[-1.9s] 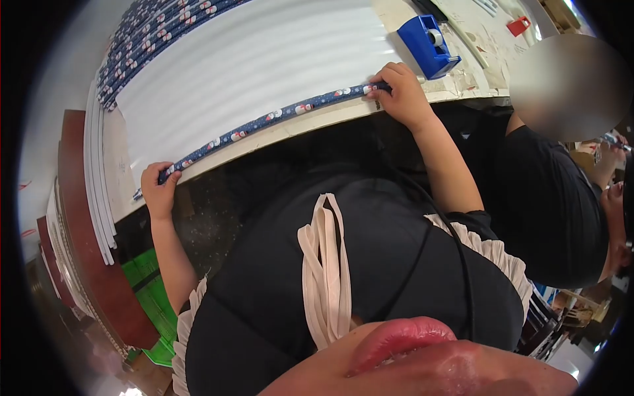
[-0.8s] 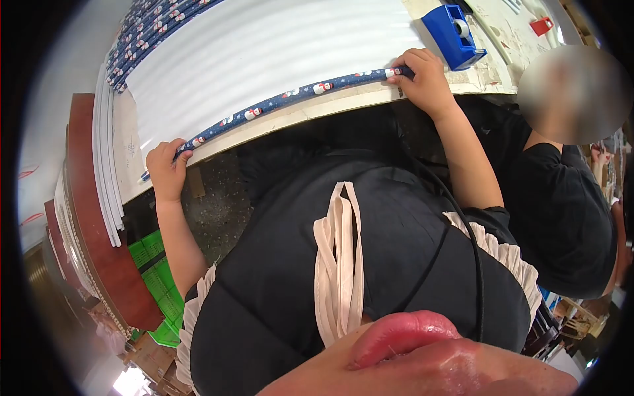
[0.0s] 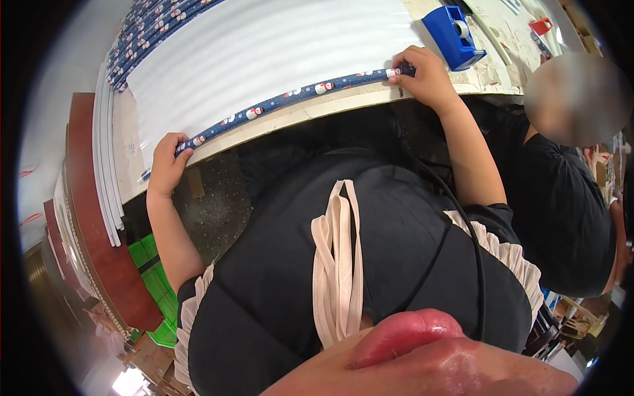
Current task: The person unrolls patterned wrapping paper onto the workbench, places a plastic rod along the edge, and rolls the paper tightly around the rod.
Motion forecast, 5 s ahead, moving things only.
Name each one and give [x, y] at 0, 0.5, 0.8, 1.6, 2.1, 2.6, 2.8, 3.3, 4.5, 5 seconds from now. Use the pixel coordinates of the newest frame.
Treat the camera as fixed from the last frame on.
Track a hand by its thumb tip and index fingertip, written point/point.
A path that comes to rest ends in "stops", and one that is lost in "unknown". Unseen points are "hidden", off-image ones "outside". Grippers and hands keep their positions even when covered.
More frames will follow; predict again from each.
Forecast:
blue snowman wrapping paper around a rod: [280, 100] [281, 96] [282, 98] [282, 98] [291, 87] [290, 87] [287, 76] stops
left hand: [191, 150]/[185, 140] [189, 145]/[186, 136] [188, 143]/[186, 135] [198, 141]/[189, 134] [194, 131]/[191, 120] [195, 135]/[185, 118] [194, 119]/[182, 96] [196, 126]/[189, 110] [167, 133]/[160, 125] [153, 132]/[138, 143]
right hand: [392, 77]/[398, 66] [393, 74]/[399, 67] [392, 73]/[398, 64] [391, 77]/[398, 67] [389, 68]/[394, 57] [392, 68]/[388, 49] [377, 64]/[377, 33] [380, 71]/[389, 47] [415, 62]/[420, 49] [418, 56]/[428, 49]

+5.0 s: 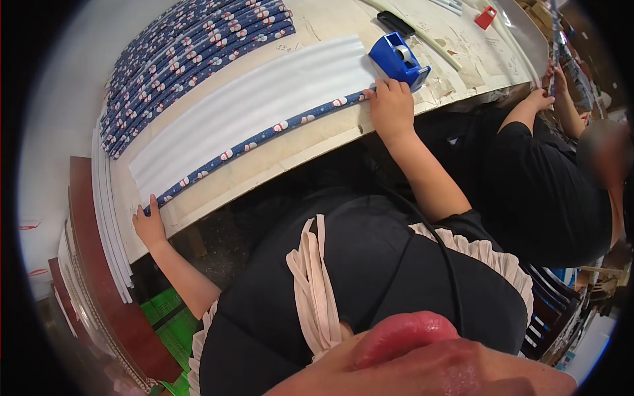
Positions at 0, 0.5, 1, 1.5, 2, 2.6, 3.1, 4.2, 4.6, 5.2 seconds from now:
blue snowman wrapping paper around a rod: [259, 139] [257, 146] [253, 137] [251, 139] [253, 150] [270, 182] [268, 202] [270, 195] [283, 186] [289, 184]
left hand: [152, 196]/[139, 207] [154, 209]/[142, 212] [215, 174]/[204, 156] [218, 164]/[212, 145] [225, 175]/[218, 156] [235, 210]/[216, 208] [226, 229]/[208, 223] [241, 220]/[228, 210] [235, 213]/[223, 206] [241, 220]/[221, 216]
right hand: [369, 91]/[377, 82] [365, 93]/[370, 82] [324, 111]/[324, 92] [316, 115]/[313, 88] [319, 126]/[312, 101] [332, 165]/[345, 139] [338, 181]/[355, 155] [355, 161]/[368, 141] [352, 167]/[365, 146] [355, 168]/[362, 146]

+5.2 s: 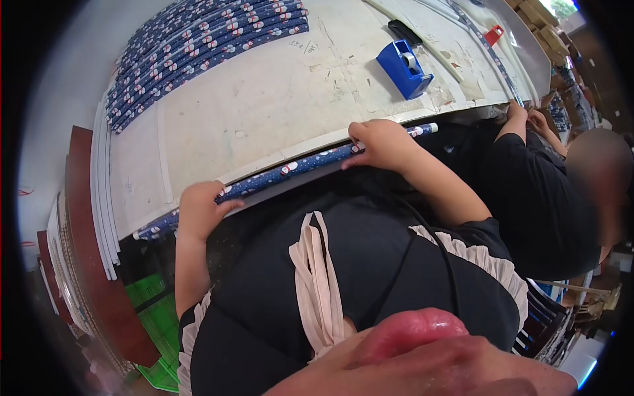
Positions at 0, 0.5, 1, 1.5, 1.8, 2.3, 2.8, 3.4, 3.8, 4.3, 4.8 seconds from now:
blue snowman wrapping paper around a rod: [289, 170] [285, 174] [285, 174] [273, 170] [278, 179] [284, 177] [282, 173] [279, 181] [277, 187] [261, 196] [262, 201]
left hand: [238, 201]/[218, 195] [238, 207]/[217, 200] [239, 214]/[222, 209] [220, 201]/[211, 191] [227, 203]/[216, 197] [228, 204]/[217, 199] [226, 204]/[218, 197] [224, 212]/[223, 199] [233, 212]/[222, 201] [236, 217]/[224, 207] [236, 222]/[232, 210]
right hand: [354, 162]/[363, 141] [349, 160]/[362, 139] [343, 157]/[360, 136] [348, 163]/[357, 142] [346, 164]/[357, 146] [346, 167]/[362, 143] [348, 160]/[360, 141] [343, 160]/[359, 141] [345, 172]/[354, 151] [343, 176]/[357, 157] [347, 175]/[351, 160]

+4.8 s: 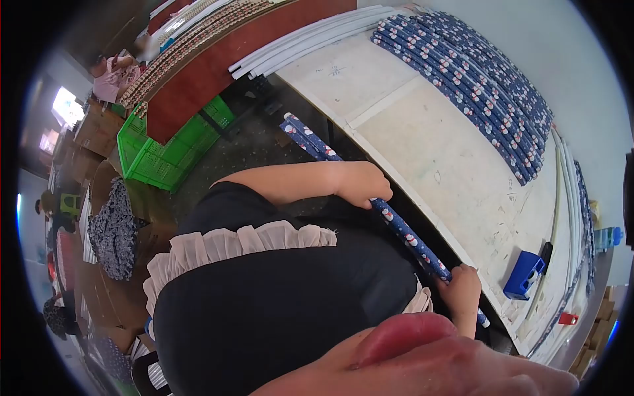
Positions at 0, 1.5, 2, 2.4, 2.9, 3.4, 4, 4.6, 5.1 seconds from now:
blue snowman wrapping paper around a rod: [396, 223] [408, 195] [520, 122] [542, 114] [526, 119] [559, 132] [557, 123] [539, 120] [525, 121]
left hand: [369, 206]/[379, 198] [365, 172]/[374, 159] unknown
right hand: [441, 280]/[454, 279] [459, 251]/[469, 249] [504, 192]/[511, 200] [535, 190]/[546, 194] [522, 184]/[532, 200] [519, 186]/[526, 202] [513, 183]/[519, 195] [511, 182]/[518, 195] [505, 183]/[513, 194]

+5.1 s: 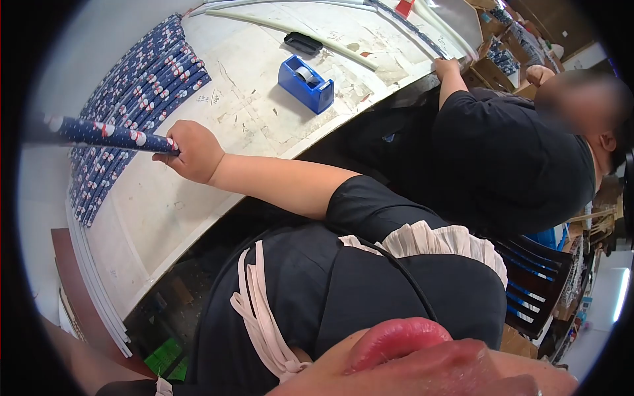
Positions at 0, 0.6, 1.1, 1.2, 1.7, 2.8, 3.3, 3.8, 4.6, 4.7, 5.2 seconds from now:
blue snowman wrapping paper around a rod: [104, 135] [103, 138] [96, 157] [99, 171] [164, 214] [198, 217] [211, 203] [209, 204] [191, 214] [191, 211] [196, 209]
left hand: [250, 111]/[242, 98] [274, 103]/[266, 90] [208, 116]/[195, 105] [178, 127]/[164, 117] [54, 236]/[51, 224] [168, 241]/[148, 222] [191, 236]/[176, 231] [184, 239]/[176, 230] [175, 235]/[162, 224] [180, 233]/[163, 222] [186, 231]/[170, 230]
right hand: [156, 161]/[171, 143] [159, 162]/[171, 143] [165, 165]/[169, 151] [168, 167]/[166, 154] [209, 185]/[191, 177] [245, 188]/[248, 162] [245, 191]/[251, 161] [245, 190]/[240, 174] [234, 191]/[237, 169] [229, 191]/[235, 165] [258, 168]/[264, 150]

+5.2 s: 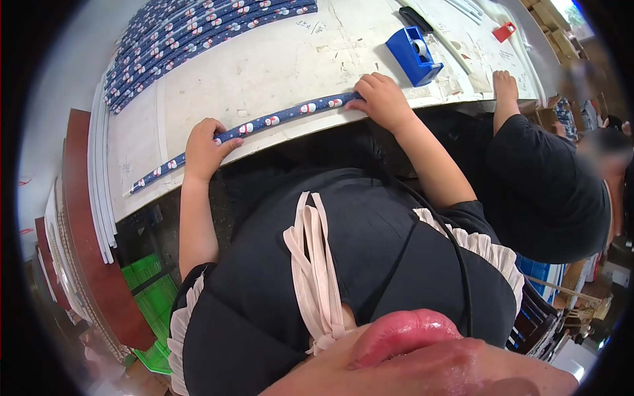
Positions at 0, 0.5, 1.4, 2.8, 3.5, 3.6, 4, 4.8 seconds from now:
blue snowman wrapping paper around a rod: [266, 122] [279, 117] [277, 117] [292, 120] [294, 118] [295, 120] [289, 120] [288, 121]
left hand: [241, 141]/[221, 134] [243, 141]/[222, 133] [242, 139]/[230, 128] [239, 140]/[248, 120] [263, 141]/[238, 134] stops
right hand: [348, 107]/[361, 93] [372, 100]/[382, 89] [321, 117]/[334, 98] [356, 115]/[359, 104] [350, 119]/[370, 100] [360, 120]/[378, 98] [540, 117]/[563, 112] [427, 74]/[439, 76]

